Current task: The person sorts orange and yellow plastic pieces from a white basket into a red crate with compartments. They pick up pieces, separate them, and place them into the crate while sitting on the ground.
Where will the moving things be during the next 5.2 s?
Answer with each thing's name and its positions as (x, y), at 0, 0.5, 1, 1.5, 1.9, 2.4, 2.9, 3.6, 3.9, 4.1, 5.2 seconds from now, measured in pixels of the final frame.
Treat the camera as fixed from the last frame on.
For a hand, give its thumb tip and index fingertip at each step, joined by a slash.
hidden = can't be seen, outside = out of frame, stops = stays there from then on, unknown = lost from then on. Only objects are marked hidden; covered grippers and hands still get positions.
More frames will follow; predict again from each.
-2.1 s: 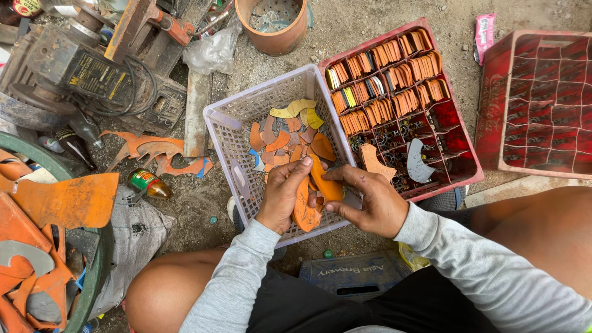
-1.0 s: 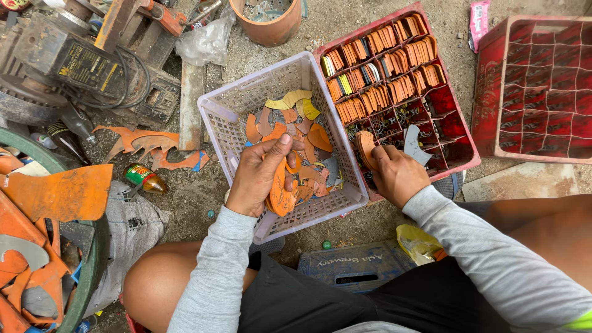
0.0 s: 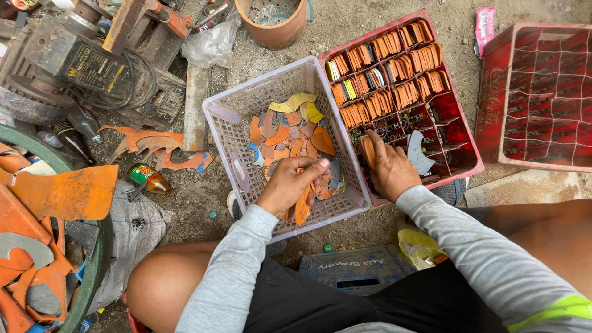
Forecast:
bunch of orange plastic pieces: (302, 203) (317, 196) (316, 224) (318, 214) (304, 202) (305, 203) (306, 203) (295, 201) (299, 202) (300, 203) (277, 187)
thick stack of orange plastic pieces: (368, 151) (360, 187) (366, 193) (361, 166) (374, 139) (365, 139) stops
left hand: (324, 162)/(327, 176) (349, 211)/(346, 152) (353, 209)/(356, 173) (347, 183)/(340, 162) (330, 167)/(323, 158) (334, 169)/(327, 160) (334, 172)/(328, 164) (321, 161)/(316, 154) (327, 167)/(320, 160) (328, 168)/(324, 162) (305, 150)/(303, 143)
right hand: (375, 171)/(371, 128) (369, 217)/(353, 152) (378, 210)/(354, 165) (369, 184)/(378, 145) (372, 153)/(396, 124) (361, 150)/(384, 127) (359, 147)/(382, 120) (373, 144)/(374, 142) (372, 165)/(371, 158) (380, 147)/(390, 147) (378, 140)/(393, 140)

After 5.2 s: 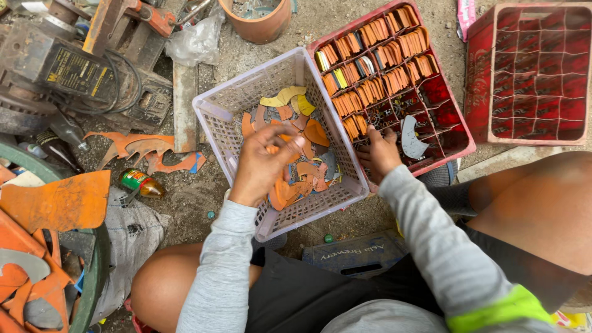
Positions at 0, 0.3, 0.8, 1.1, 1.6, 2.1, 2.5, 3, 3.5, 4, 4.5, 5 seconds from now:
bunch of orange plastic pieces: (276, 180) (234, 149) (231, 150) (225, 151) (213, 146) (221, 190) (221, 193) (223, 200) (228, 201) (231, 203) (236, 207) (227, 176)
left hand: (301, 142)/(298, 135) (257, 131)/(243, 118) (257, 135)/(242, 122) (253, 134)/(239, 120) (238, 133)/(224, 116) (252, 183)/(239, 154) (252, 186)/(238, 158) (251, 193)/(240, 167) (255, 195)/(240, 168) (254, 196)/(243, 172) (259, 200)/(248, 174) (252, 171)/(245, 157)
right hand: (371, 127)/(385, 127) (362, 171)/(352, 137) (408, 242)/(392, 217) (417, 212)/(392, 198) (281, 125)/(278, 108) (288, 153)/(296, 148) (284, 178)/(282, 163) (289, 133)/(287, 108) (291, 120)/(288, 118) (293, 122)/(287, 114) (284, 131)/(276, 115) (282, 137)/(285, 128)

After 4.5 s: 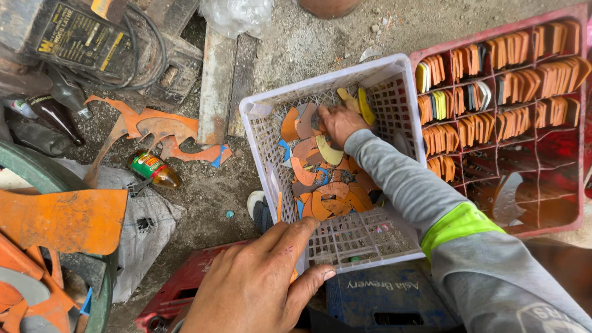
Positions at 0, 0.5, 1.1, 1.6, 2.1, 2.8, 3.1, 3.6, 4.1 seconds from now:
bunch of orange plastic pieces: (292, 274) (286, 232) (334, 216) (385, 229) (331, 209) (370, 257) (377, 258) (370, 248) (342, 218)
thin stack of gray and orange pieces: hidden (332, 146) (407, 195) (464, 236) (447, 245) (446, 257) (430, 256) (433, 250) (437, 187)
left hand: (325, 273)/(307, 224) (321, 234)/(309, 205) (369, 195)/(360, 197) (405, 227)/(394, 221) (398, 225)/(391, 209) (393, 207)/(397, 205) (397, 209)/(406, 205) (387, 197)/(395, 193) (357, 168)/(360, 162)
right hand: (327, 131)/(320, 109) (326, 141)/(330, 128) (437, 153)/(407, 154) (439, 190)/(431, 183) (418, 226)/(408, 213) (413, 257)/(423, 225) (408, 249)/(411, 224) (407, 242)/(416, 220) (429, 201)/(434, 184)

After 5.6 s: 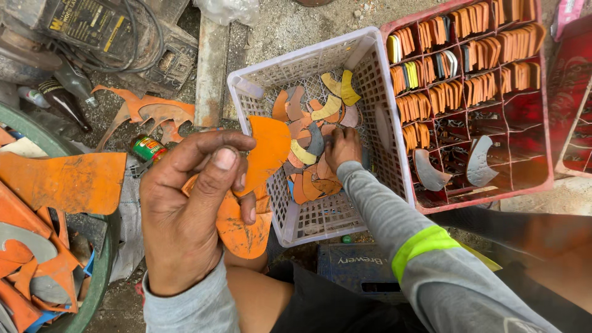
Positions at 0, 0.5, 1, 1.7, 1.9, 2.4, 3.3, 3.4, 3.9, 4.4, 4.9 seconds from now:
bunch of orange plastic pieces: (242, 208) (226, 218) (230, 221) (234, 224) (236, 224) (238, 218) (240, 204) (239, 204) (228, 195) (235, 196) (266, 169)
curved gray and orange plastic pieces: hidden hidden hidden hidden hidden (346, 149) (331, 144) (328, 142) (312, 135) (310, 141) (306, 153)
left hand: (229, 155)/(247, 146) (204, 170)/(224, 157) (217, 181)/(231, 167) (227, 178)/(238, 163) (226, 173)/(239, 157) (234, 160)/(245, 146) (262, 154)/(265, 142) (261, 157)/(264, 144) (265, 169)/(270, 151) (273, 171)/(276, 152) (289, 155)/(284, 146)
right hand: (324, 136)/(330, 124) (307, 147)/(312, 139) (284, 105)/(289, 81) (324, 91)/(331, 89) (334, 82)/(340, 62) (350, 135)/(359, 127) (330, 148)/(327, 136) (326, 143)/(328, 137) (320, 132)/(320, 124) (293, 176)/(298, 146) (315, 149)/(317, 136)

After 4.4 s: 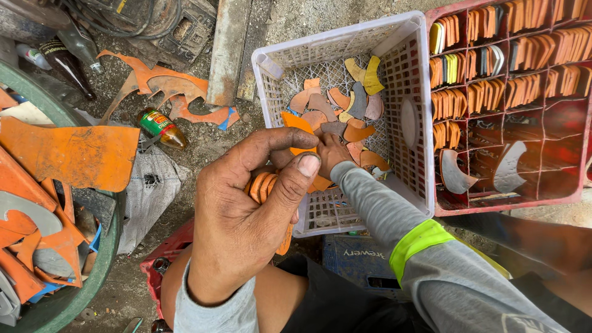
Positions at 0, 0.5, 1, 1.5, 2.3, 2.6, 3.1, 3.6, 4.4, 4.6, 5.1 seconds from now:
bunch of orange plastic pieces: (266, 190) (291, 158) (354, 181) (368, 213) (372, 210) (357, 191) (333, 166) (297, 134) (283, 134) (292, 138) (299, 136)
curved gray and orange plastic pieces: (337, 131) (343, 144) (466, 240) (469, 211) (484, 224) (511, 168) (448, 159) (468, 180) stops
scuffed orange plastic piece: hidden hidden hidden hidden hidden hidden hidden hidden (331, 150) (335, 150) (357, 147)
left hand: (311, 166)/(313, 144) (319, 146)/(312, 135) (389, 191)/(391, 179) (405, 170)/(393, 184) (401, 155)/(405, 164) (385, 143)/(389, 142) (344, 105)/(352, 105) (330, 102)/(324, 98) (320, 100)/(316, 98) (331, 110)/(323, 107) (361, 140)/(354, 124)
right hand: (305, 163)/(311, 133) (334, 139)/(336, 125) (465, 172)/(449, 137) (410, 200)/(413, 154) (419, 210)/(424, 176) (464, 170)/(479, 145) (430, 173)/(434, 152) (415, 176)/(424, 171) (332, 156)/(338, 144) (339, 150)/(333, 141) (367, 137)/(371, 154)

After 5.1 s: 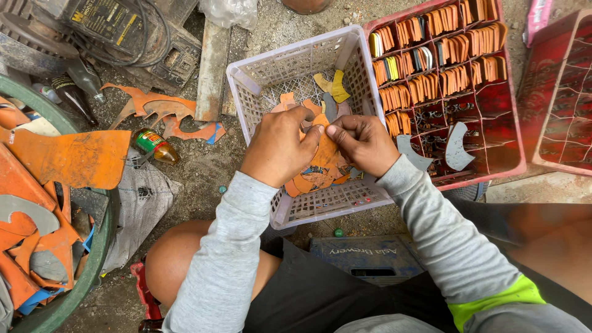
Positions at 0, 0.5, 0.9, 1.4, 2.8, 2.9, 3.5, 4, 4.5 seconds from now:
bunch of orange plastic pieces: (259, 119) (266, 119) (233, 123) (240, 127) (245, 165) (272, 167) (328, 200) (330, 191) (344, 197)
scuffed orange plastic piece: (320, 137) (302, 120) (270, 114) (277, 117) (327, 160) (345, 166) (364, 161) (362, 154) (371, 153)
curved orange plastic piece: hidden hidden hidden hidden (338, 144) (349, 143) (379, 162) (387, 143) (374, 149)
left hand: (319, 127)/(312, 115) (285, 106)/(287, 109) (252, 102)/(250, 103) (259, 106)/(257, 104) (312, 154)/(308, 132) (336, 184)/(343, 140) (372, 182)/(369, 176) (362, 159)/(358, 161) (368, 160)/(369, 161)
right hand: (330, 130)/(336, 146) (330, 102)/(325, 113) (330, 149)/(339, 143) (346, 162)/(347, 156) (337, 166)/(328, 154) (348, 167)/(336, 158) (380, 175)/(381, 167) (399, 154)/(395, 145) (368, 181)/(376, 159)

